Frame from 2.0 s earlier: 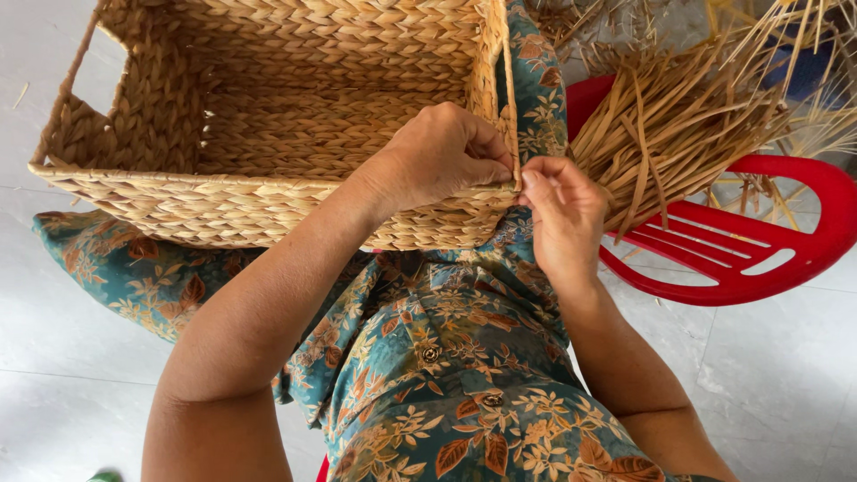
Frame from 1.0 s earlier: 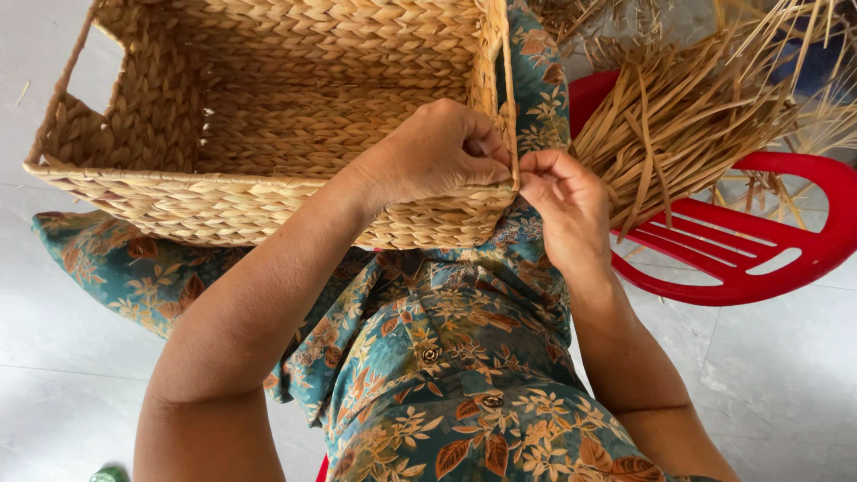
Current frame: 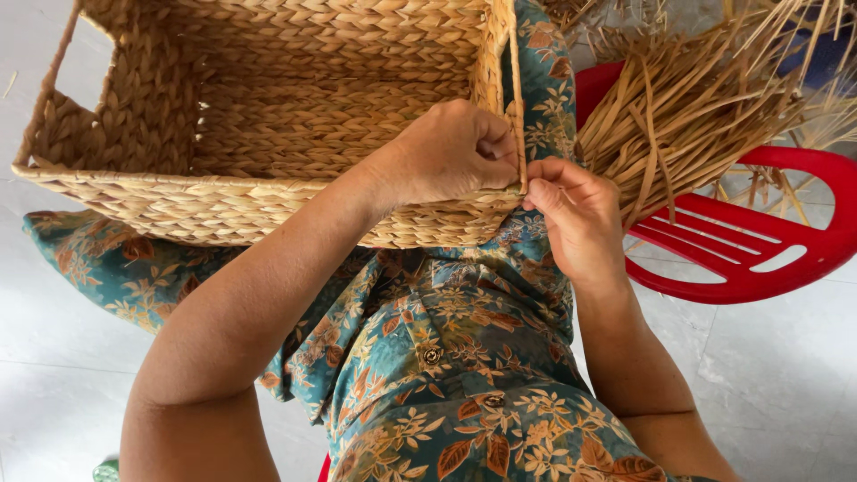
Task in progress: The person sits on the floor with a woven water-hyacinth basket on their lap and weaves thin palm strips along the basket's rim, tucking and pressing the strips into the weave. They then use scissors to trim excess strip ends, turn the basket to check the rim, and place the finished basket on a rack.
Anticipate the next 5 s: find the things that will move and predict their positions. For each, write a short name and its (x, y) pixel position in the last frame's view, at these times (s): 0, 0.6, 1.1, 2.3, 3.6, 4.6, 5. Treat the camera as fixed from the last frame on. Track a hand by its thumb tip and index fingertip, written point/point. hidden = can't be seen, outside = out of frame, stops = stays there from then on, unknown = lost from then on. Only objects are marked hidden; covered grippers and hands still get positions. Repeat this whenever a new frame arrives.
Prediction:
woven water-hyacinth basket: (284, 114) (284, 112) (284, 109) (283, 105) outside (386, 38) (379, 32)
left hand: (509, 177)/(503, 171) (508, 150)/(487, 159) (508, 136)/(485, 148) (499, 168)/(473, 152) (396, 193)/(408, 173) (413, 231)/(424, 192) (411, 215)/(411, 194)
right hand: (539, 185)/(528, 172) (540, 181)/(532, 167) (544, 163)/(534, 147) (518, 182)/(520, 157) (467, 176)/(491, 102) (433, 231)/(448, 224) (430, 206)/(433, 187)

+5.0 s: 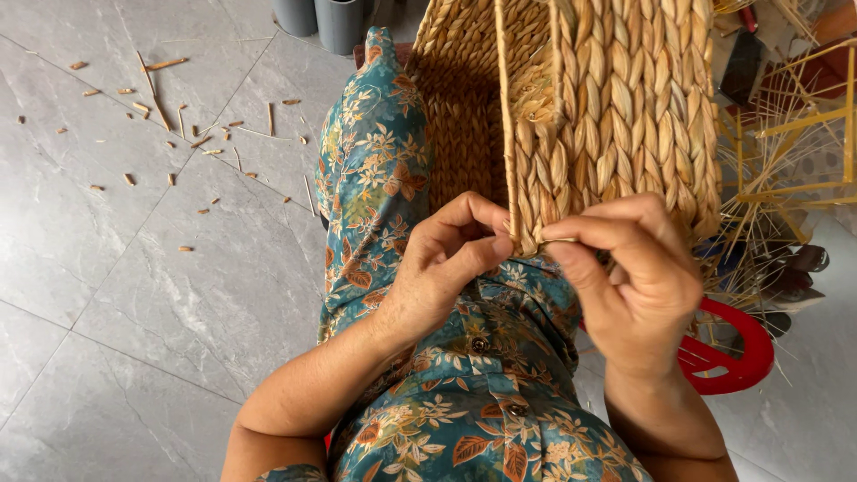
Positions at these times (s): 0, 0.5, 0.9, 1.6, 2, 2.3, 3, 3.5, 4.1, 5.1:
woven water-hyacinth basket: (565, 118) (562, 114) (560, 117) (561, 119) (559, 112) (558, 113) (557, 111) (561, 118) (558, 121) (550, 85)
left hand: (507, 244)/(509, 230) (521, 243)/(513, 237) (514, 237)/(493, 234) (515, 240)/(504, 241) (479, 237)/(502, 223) (488, 236)/(505, 224) (493, 228)/(501, 220) (495, 231)/(499, 219) (498, 216)/(503, 210) (486, 199)/(481, 194)
right hand: (544, 238)/(558, 224) (535, 228)/(548, 215) (526, 225)/(544, 216) (544, 228)/(545, 214) (526, 221)/(531, 206) (530, 224)/(532, 211) (532, 232)/(528, 218) (529, 258)/(526, 231) (525, 271)/(539, 220) (620, 208)/(687, 166)

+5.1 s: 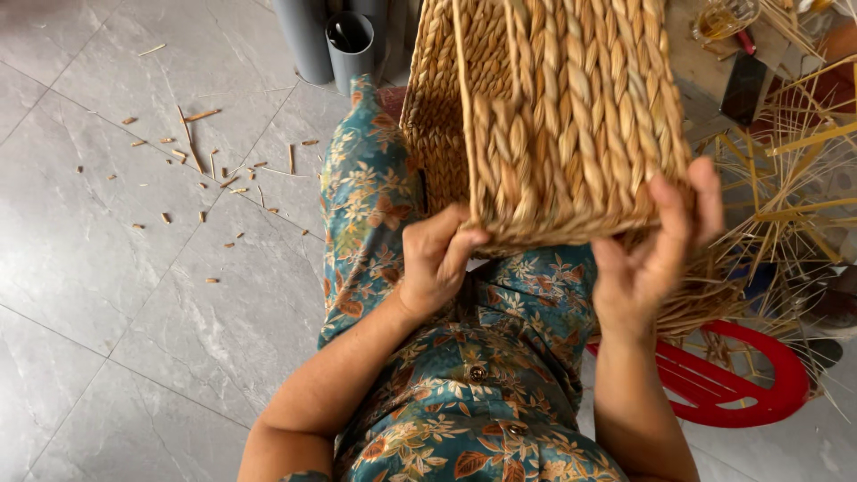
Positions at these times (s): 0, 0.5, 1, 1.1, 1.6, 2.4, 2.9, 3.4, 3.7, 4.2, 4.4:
woven water-hyacinth basket: (542, 120) (546, 110) (534, 97) (485, 105) (431, 160) (443, 163) (451, 160) (462, 161) (490, 143) (527, 167) (522, 163)
left hand: (489, 229)/(485, 224) (469, 174)/(455, 178) (524, 53)/(502, 72) (575, 85)/(541, 91) (496, 143)/(470, 123) (324, 104)/(309, 133) (278, 95)/(285, 97) (277, 206)/(293, 156) (282, 190)/(297, 154) (302, 113)/(311, 89) (392, 201)/(401, 182)
right hand: (619, 234)/(681, 191) (592, 185)/(666, 139) (592, 256)/(641, 225) (582, 268)/(624, 236) (556, 276)/(569, 257) (504, 211)/(540, 190) (410, 203)/(440, 181) (662, 206)/(611, 178) (701, 238)/(660, 200) (621, 240)/(600, 208) (560, 202)/(550, 198)

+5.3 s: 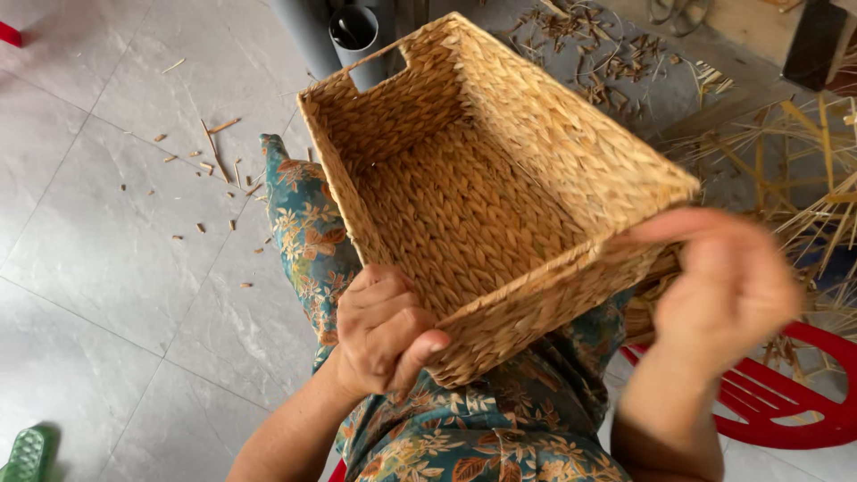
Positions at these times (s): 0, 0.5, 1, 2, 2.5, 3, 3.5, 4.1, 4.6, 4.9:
woven water-hyacinth basket: (475, 201) (503, 178) (468, 166) (461, 171) (300, 110) (186, 154) (238, 147) (468, 167) (465, 181) (467, 187)
left hand: (451, 334)/(424, 326) (449, 342)/(423, 307) (378, 239)/(356, 209) (500, 299)/(492, 282) (153, 116)/(181, 136) (73, 244)/(76, 248) (78, 214)/(90, 209) (484, 308)/(487, 294) (460, 313)/(457, 295) (409, 260)/(397, 228)
right hand: (688, 232)/(666, 217) (729, 245)/(700, 185) (583, 227)/(584, 198) (580, 200)/(561, 190) (563, 195)/(553, 187) (555, 194)/(546, 185) (558, 194)/(548, 188) (611, 189)/(568, 164) (543, 227)/(560, 177) (550, 228)/(572, 167)

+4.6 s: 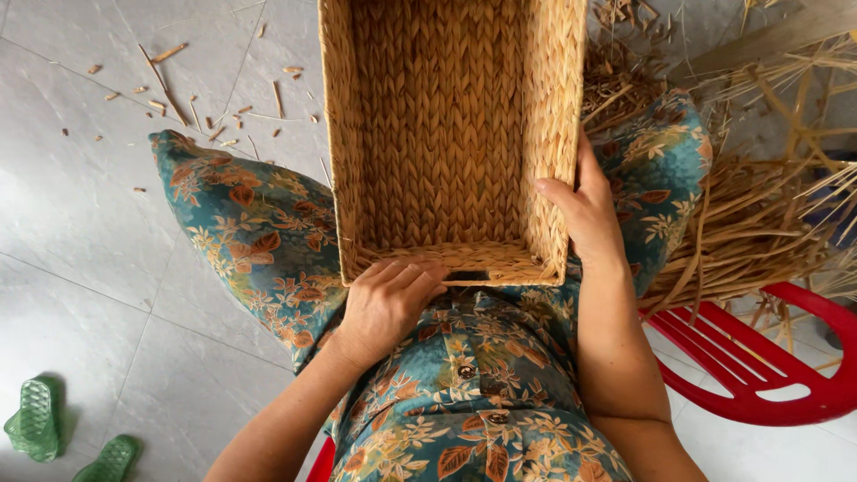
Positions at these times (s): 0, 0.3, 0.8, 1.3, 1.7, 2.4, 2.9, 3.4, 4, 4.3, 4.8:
woven water-hyacinth basket: (453, 127) (456, 132) (467, 129) (448, 114) (446, 111) (447, 108) (456, 106) (449, 98) (471, 105) (480, 100) (458, 113)
left hand: (445, 287)/(441, 268) (385, 230)/(367, 196) (386, 153)/(372, 97) (504, 120)/(512, 95) (508, 112)/(524, 94) (398, 99)/(388, 101) (289, 165)/(248, 126) (348, 171)/(318, 124) (387, 162)/(365, 130) (392, 157)/(370, 126) (340, 49)/(341, 34)
right hand: (544, 183)/(568, 119) (551, 184)/(583, 108) (564, 174)/(600, 96) (564, 176)/(584, 106) (556, 180)/(574, 111) (555, 172)/(575, 105) (552, 179)/(580, 104) (557, 160)/(586, 66) (506, 146)/(481, 50) (532, 141)/(522, 26) (472, 194)/(439, 100)

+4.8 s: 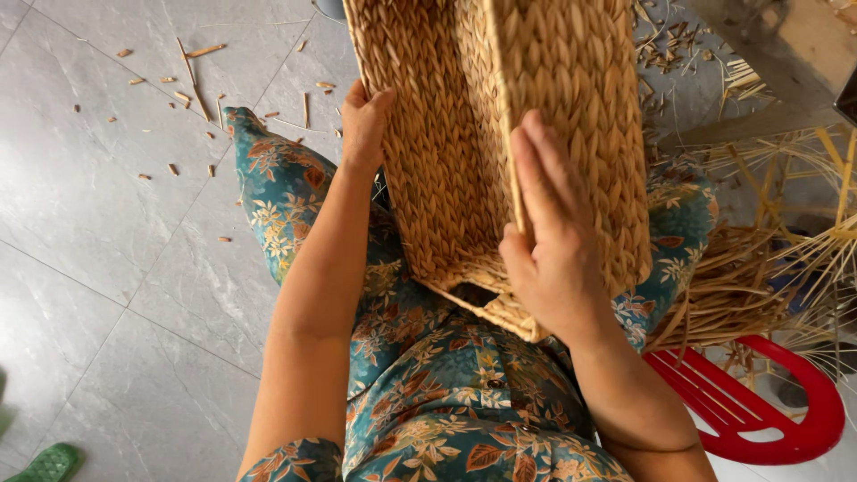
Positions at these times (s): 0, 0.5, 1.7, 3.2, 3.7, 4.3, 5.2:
woven water-hyacinth basket: (502, 150) (505, 159) (489, 168) (534, 132) (549, 144) stops
gray metal scissors: hidden outside outside (552, 198) (459, 167) stops
left hand: (391, 78)/(392, 65) (398, 76)/(392, 65) (369, 91)/(364, 83) (394, 108)/(405, 103) (401, 112)/(413, 112) stops
right hand: (522, 220)/(523, 135) (512, 268)/(509, 197) (729, 10)/outside (566, 249)/(573, 190) (467, 181)/(461, 158) (462, 173)/(454, 155) (457, 187)/(461, 156)

